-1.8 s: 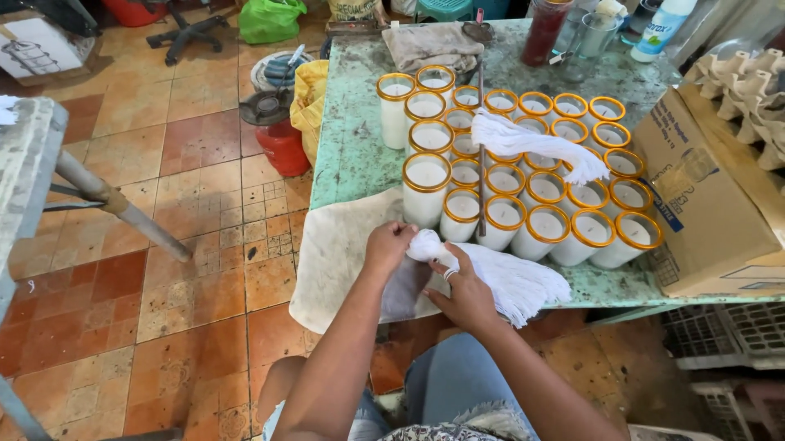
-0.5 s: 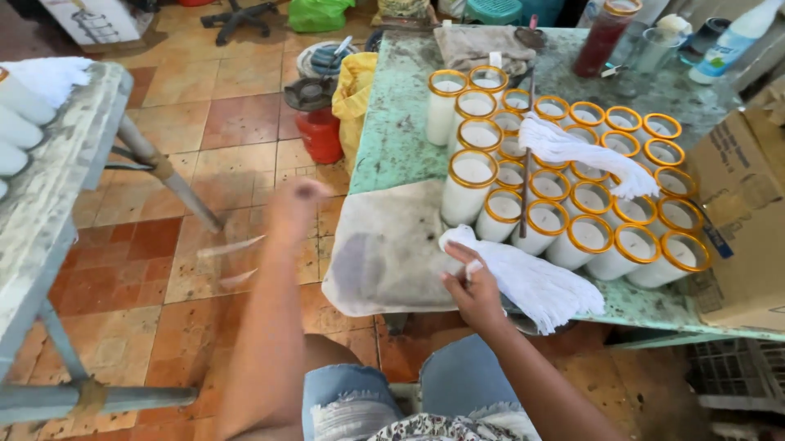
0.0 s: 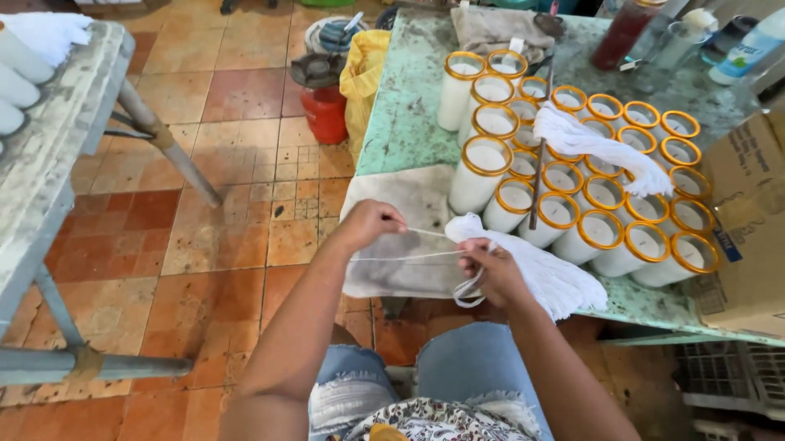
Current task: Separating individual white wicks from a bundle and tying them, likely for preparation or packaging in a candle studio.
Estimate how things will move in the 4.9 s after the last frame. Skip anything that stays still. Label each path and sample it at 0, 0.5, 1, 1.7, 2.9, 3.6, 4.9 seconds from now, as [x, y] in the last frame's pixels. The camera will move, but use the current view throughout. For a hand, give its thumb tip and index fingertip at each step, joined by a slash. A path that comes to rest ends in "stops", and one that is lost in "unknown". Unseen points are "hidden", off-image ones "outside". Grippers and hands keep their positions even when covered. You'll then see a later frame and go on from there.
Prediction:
bunch of tied white wicks: [470, 287] [483, 285] [486, 286] [488, 287] [453, 286] [426, 331] [475, 283]
single white wick: [411, 255] [403, 261] [406, 264] [417, 260] [415, 291] [427, 301] [432, 292]
left hand: [406, 230]/[407, 226] [343, 235]/[345, 232] [349, 259]/[347, 256] [369, 216]/[370, 220] [414, 288]/[419, 286] [438, 305]/[441, 302] [424, 296]/[423, 293]
right hand: [468, 246]/[467, 245] [512, 243]/[505, 242] [514, 243]/[507, 242] [512, 242]/[506, 246] [425, 287]/[421, 287] [422, 286]/[411, 275] [452, 274]/[446, 286]

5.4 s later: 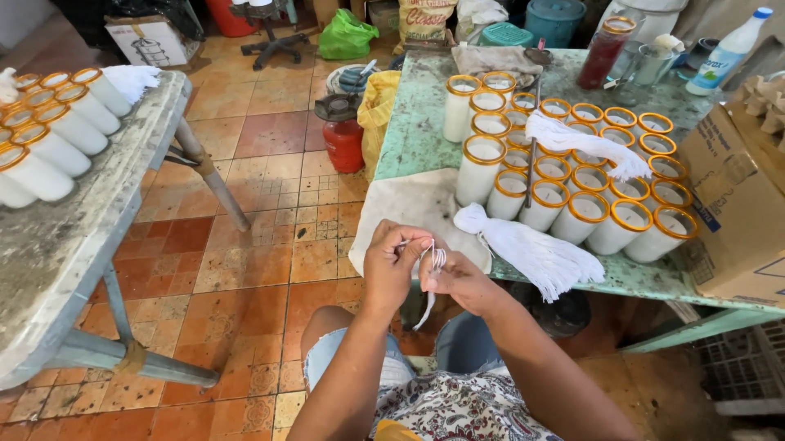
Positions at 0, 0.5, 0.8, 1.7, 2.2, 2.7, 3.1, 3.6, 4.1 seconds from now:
bunch of tied white wicks: [433, 279] [488, 254] [510, 234] [484, 245] [489, 240] [468, 222] [492, 278] [518, 280] [520, 276]
single white wick: hidden hidden hidden [467, 206] [433, 182] [346, 190] [439, 240] stops
left hand: [428, 238]/[428, 234] [455, 258]/[456, 257] [453, 218]/[454, 219] [471, 204]/[466, 210] [395, 160]/[406, 169] [447, 210]/[446, 208] [422, 209]/[424, 203] [402, 242]/[398, 238] [403, 220]/[404, 220]
right hand: [435, 273]/[436, 277] [607, 207]/[586, 182] [497, 237]/[497, 229] [467, 253]/[476, 230] [468, 251]/[481, 228] [443, 230]/[454, 204] [503, 235]/[502, 236] [530, 231]/[529, 232] [535, 228]/[531, 230]

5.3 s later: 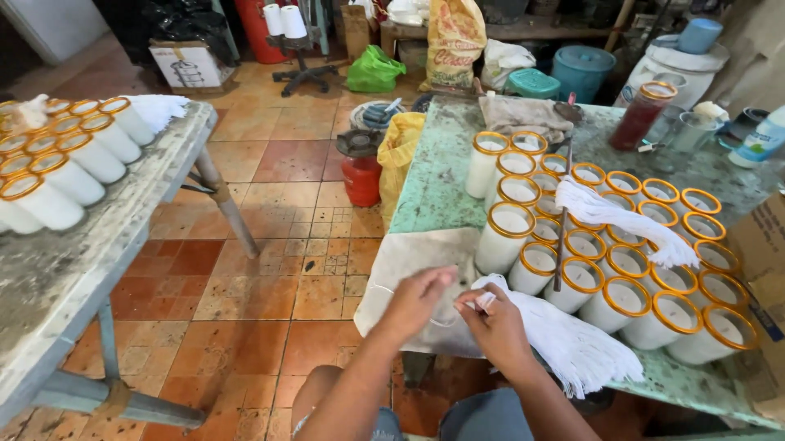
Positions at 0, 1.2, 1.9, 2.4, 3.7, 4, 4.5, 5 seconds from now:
bunch of tied white wicks: [485, 300] [456, 350] [474, 333] [480, 314] [506, 307] [504, 310] [522, 340] [504, 303]
single white wick: [435, 318] [449, 285] [460, 291] [468, 293] hidden hidden hidden hidden
single white wick: hidden hidden hidden hidden hidden [486, 274] [423, 251] [346, 287]
left hand: [444, 278]/[454, 267] [446, 288]/[445, 284] [458, 293]/[456, 294] [462, 295]/[462, 291] [479, 267]/[478, 272] [488, 273]/[486, 275] [359, 217]/[367, 224] [453, 286]/[458, 285]
right hand: [464, 304]/[460, 303] [452, 294]/[452, 295] [464, 295]/[465, 290] [494, 282]/[485, 290] [485, 319]/[491, 301] [481, 323]/[490, 308] [527, 330]/[527, 309] [477, 317]/[479, 279]

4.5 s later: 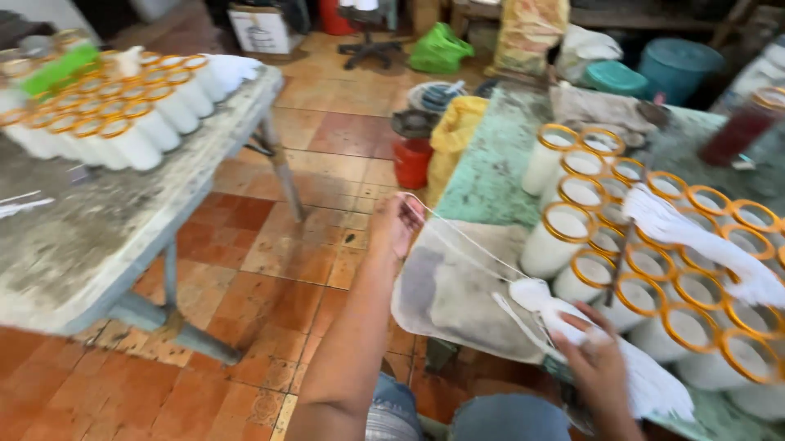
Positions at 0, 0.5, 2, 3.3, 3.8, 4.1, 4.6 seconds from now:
bunch of tied white wicks: [552, 347] [539, 306] [561, 350] [565, 353] [556, 381] [504, 297] [527, 315]
single white wick: [464, 239] [382, 262] [480, 308] [479, 299] [473, 305] [491, 292] [481, 303]
left hand: [405, 195]/[411, 204] [489, 279]/[494, 279] [440, 257]/[445, 252] [449, 262]/[446, 260] [414, 283]/[414, 280] [482, 294]/[493, 279] [484, 310]/[483, 302]
right hand: [560, 337]/[564, 317] [508, 315]/[517, 277] [591, 313]/[581, 314] [599, 317]/[591, 317] [555, 321]/[554, 317] [476, 300]/[480, 292] [491, 306]/[491, 302]

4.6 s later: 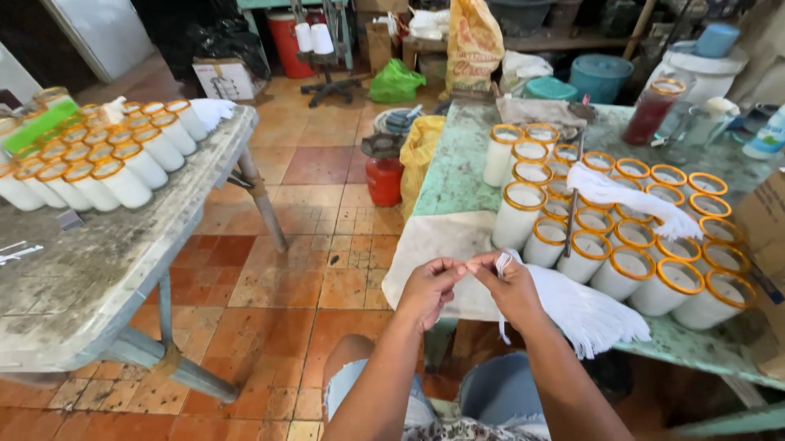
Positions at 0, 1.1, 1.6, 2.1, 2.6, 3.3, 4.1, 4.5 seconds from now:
bunch of tied white wicks: [502, 266] [503, 264] [507, 261] [481, 286] [483, 292] [527, 297] [516, 273] [524, 272]
single white wick: [464, 265] [475, 260] [478, 260] [479, 258] [478, 261] hidden hidden hidden
single white wick: hidden hidden hidden hidden hidden hidden [501, 236] [373, 223]
left hand: [467, 269]/[465, 265] [472, 263]/[472, 263] [473, 261]/[473, 259] [482, 263]/[479, 256] [478, 259]/[477, 251] [507, 295]/[511, 292] [488, 228]/[495, 232] [363, 179]/[364, 179]
right hand: [472, 265]/[471, 261] [483, 260]/[480, 257] [490, 251]/[487, 259] [507, 245]/[495, 252] [507, 246]/[488, 259] [644, 244]/[630, 226] [491, 276]/[494, 263] [496, 267]/[495, 259]

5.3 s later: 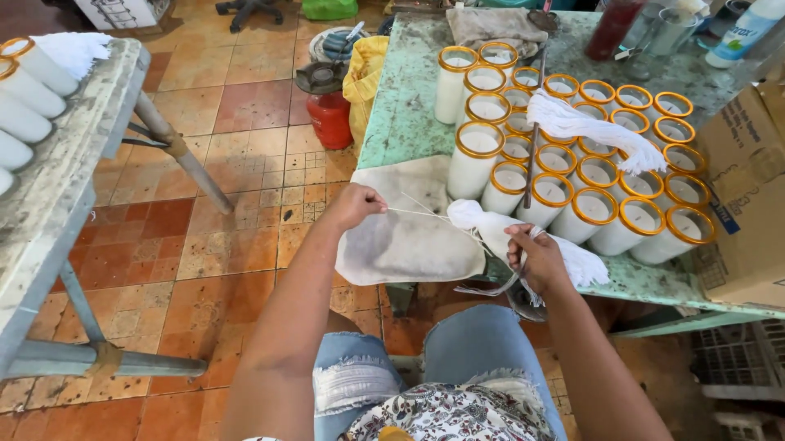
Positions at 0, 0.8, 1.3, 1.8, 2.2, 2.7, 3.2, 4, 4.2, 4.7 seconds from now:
bunch of tied white wicks: [509, 279] [515, 281] [511, 284] [517, 276] [477, 236] [487, 240] [446, 286] [469, 269] [469, 256] [462, 265]
single white wick: [423, 214] [429, 227] [427, 239] [418, 224] [370, 244] [444, 232] [443, 228] [453, 233] [461, 232] hidden
left hand: [387, 211]/[387, 210] [405, 197]/[406, 197] [373, 226]/[375, 227] [360, 223]/[359, 221] [428, 215]/[435, 207] [445, 237]/[444, 232] [441, 230]/[439, 228] [450, 234]/[451, 233] [452, 235]/[452, 230] [468, 251]/[468, 250]
right hand: [510, 229]/[506, 229] [519, 230]/[518, 231] [496, 241]/[496, 241] [530, 237]/[530, 238] [452, 239]/[451, 235] [458, 231]/[457, 230] [449, 235]/[449, 236] [462, 230]/[462, 236] [484, 221]/[475, 233] [449, 262]/[449, 235]

